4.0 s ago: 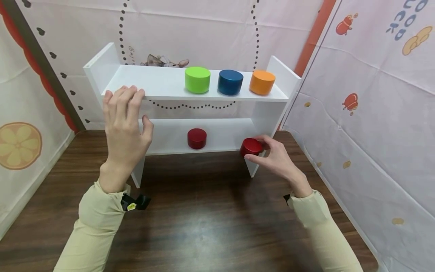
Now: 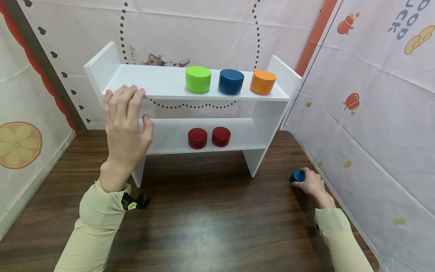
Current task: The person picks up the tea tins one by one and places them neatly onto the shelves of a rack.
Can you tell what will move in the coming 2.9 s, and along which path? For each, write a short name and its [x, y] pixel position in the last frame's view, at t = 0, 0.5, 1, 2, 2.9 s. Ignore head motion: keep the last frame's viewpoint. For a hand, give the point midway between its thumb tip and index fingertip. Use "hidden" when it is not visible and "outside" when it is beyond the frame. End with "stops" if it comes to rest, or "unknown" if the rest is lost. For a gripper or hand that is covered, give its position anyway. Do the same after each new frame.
blue round tea tin: [298, 177] [293, 171] [286, 163] [273, 154] [268, 148]
right hand: [296, 177] [290, 169] [283, 161] [269, 153] [264, 147]

